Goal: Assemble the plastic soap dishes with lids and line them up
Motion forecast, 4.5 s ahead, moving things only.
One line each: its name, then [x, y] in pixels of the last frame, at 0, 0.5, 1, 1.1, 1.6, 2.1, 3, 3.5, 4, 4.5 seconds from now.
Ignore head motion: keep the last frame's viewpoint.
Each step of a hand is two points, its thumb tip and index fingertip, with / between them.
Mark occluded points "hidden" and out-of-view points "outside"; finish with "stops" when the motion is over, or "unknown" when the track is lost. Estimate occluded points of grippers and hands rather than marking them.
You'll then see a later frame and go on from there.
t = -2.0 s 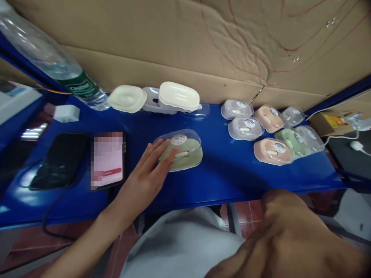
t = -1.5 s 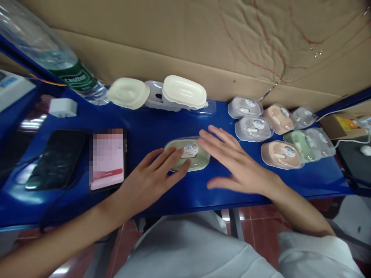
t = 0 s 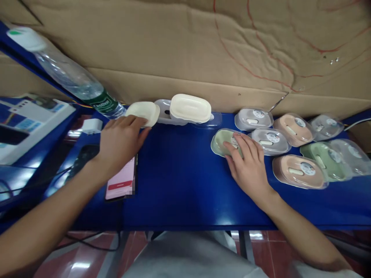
cream soap dish base: [143, 114] [194, 159] [195, 158] [195, 158] [190, 170] [190, 174] [189, 176] [188, 176] hidden hidden
gray slotted soap dish tray: [169, 113] [169, 113] [169, 113] [168, 113] [187, 148] [190, 160] [191, 163] [190, 163] [191, 167] [188, 161]
clear lid with sticker: hidden [147, 118] [147, 118] [147, 118] [147, 118] [147, 118] [157, 115] [159, 131] [192, 158] [190, 156]
left hand: [150, 127]/[145, 123] [196, 168]/[195, 164] [163, 121]/[165, 114] [161, 121]/[163, 113] [174, 160]/[177, 151] [177, 174]/[185, 166] [154, 122]/[157, 111] [165, 140]/[162, 127] [184, 173]/[191, 162] [177, 173]/[191, 158]
right hand: [228, 157]/[223, 143] [200, 185]/[198, 165] [203, 183]/[199, 169] [203, 184]/[199, 169] [204, 179]/[196, 162] [204, 177]/[196, 170] [203, 185]/[194, 174] [203, 183]/[195, 172] [204, 178]/[197, 158] [205, 177]/[195, 160]

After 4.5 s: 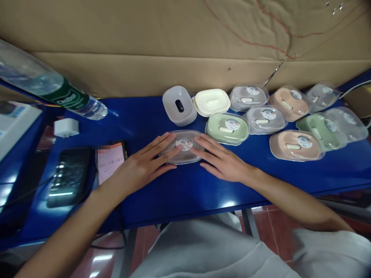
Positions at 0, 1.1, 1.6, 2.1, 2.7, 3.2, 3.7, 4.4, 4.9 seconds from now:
gray slotted soap dish tray: [183, 151] [216, 179] [243, 164] [239, 164] stops
clear lid with sticker: [183, 145] [217, 175] [245, 160] [241, 159] stops
cream soap dish base: [212, 102] [212, 102] [212, 102] [195, 105] [168, 143] [172, 146] [171, 149] [166, 145] hidden
gray slotted soap dish tray: [179, 106] [179, 106] [170, 135] [140, 116] [157, 132] [161, 134] [164, 137] [156, 133] [159, 136]
clear lid with sticker: [200, 104] [200, 104] [200, 104] [200, 104] [200, 104] [181, 104] [181, 106] [176, 102] [162, 131]
left hand: [172, 165]/[184, 147] [174, 139]/[180, 118] [170, 150]/[183, 141] [139, 131]/[142, 124] [159, 146]/[164, 138] [159, 148]/[167, 145] [159, 150]/[168, 149] [154, 146]/[158, 132] [158, 146]/[152, 116]
right hand: [203, 164]/[189, 149] [220, 196]/[213, 178] [245, 162]/[239, 149] [186, 120]/[186, 114] [197, 123]/[191, 115] [184, 116]/[178, 103] [184, 148]/[177, 138] [181, 119]/[178, 101] [172, 146]/[157, 125]

